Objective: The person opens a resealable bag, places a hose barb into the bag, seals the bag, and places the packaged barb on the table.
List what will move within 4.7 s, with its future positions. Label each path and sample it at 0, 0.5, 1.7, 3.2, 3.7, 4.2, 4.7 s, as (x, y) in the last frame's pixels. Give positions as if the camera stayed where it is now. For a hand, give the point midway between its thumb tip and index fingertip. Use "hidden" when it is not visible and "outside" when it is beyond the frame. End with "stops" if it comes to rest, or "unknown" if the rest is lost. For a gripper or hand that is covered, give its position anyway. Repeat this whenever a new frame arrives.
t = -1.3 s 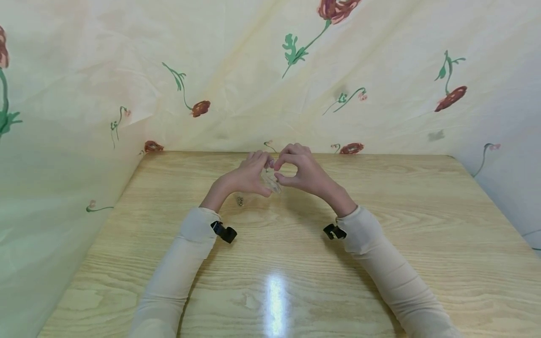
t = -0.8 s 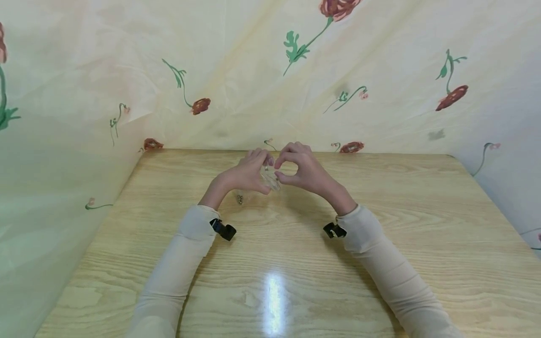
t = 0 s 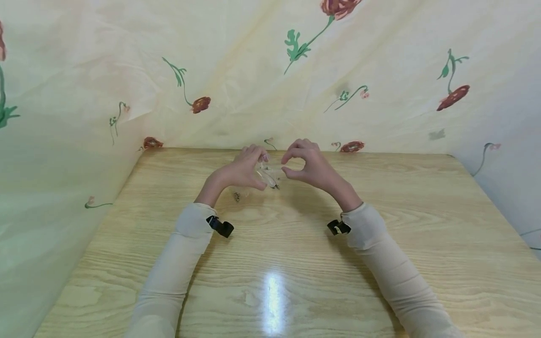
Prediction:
small metal hose barb: (276, 187) (276, 187) (280, 187) (278, 188) (282, 188) (285, 185) (287, 176)
right hand: (292, 167) (295, 175) (291, 186) (288, 190) (293, 191) (296, 186) (296, 175)

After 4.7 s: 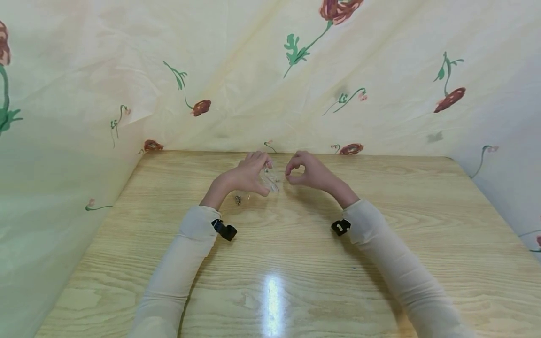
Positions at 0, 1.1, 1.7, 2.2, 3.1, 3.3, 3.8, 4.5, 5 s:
small metal hose barb: (287, 177) (282, 171) (278, 172) (275, 173) hidden hidden hidden hidden hidden
right hand: (296, 177) (292, 171) (288, 171) (285, 174) (284, 174) (284, 174) (285, 174) (290, 172) (291, 178)

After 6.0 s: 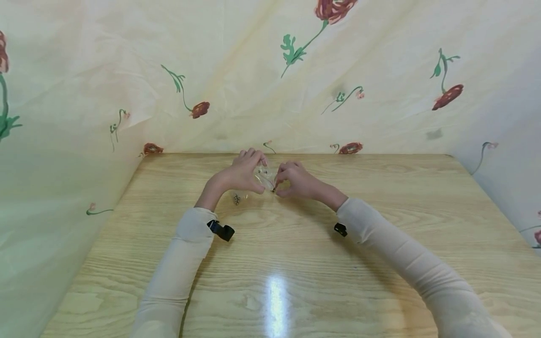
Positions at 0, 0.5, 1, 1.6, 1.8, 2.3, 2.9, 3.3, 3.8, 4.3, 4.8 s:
small metal hose barb: (274, 191) (274, 191) (275, 192) (276, 194) (277, 195) (278, 195) (281, 195) (283, 193) (285, 189) (286, 180) (285, 175)
right hand: (286, 192) (284, 193) (285, 195) (286, 197) (287, 197) (290, 197) (293, 198) (294, 196) (295, 190) (295, 182) (295, 177)

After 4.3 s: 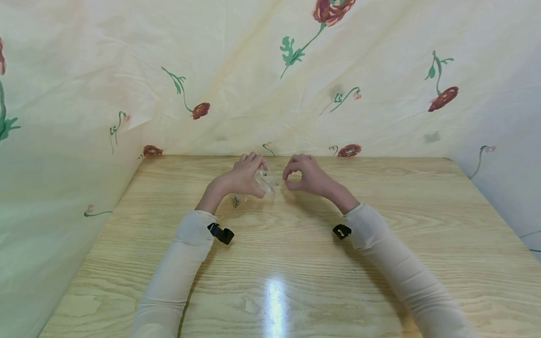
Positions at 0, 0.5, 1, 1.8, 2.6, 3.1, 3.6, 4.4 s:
small metal hose barb: (285, 180) (284, 174) (281, 173) (277, 173) (275, 173) (273, 175) hidden hidden
right hand: (294, 182) (294, 177) (291, 174) (288, 174) (285, 175) (282, 176) (281, 175) (285, 172)

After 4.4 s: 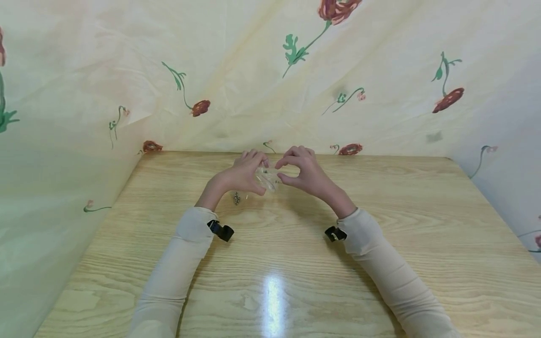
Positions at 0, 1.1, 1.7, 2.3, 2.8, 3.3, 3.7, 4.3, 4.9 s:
right hand: (286, 173) (290, 183) (288, 191) (285, 191) (287, 193) (285, 195) (289, 194) (293, 194) (294, 188)

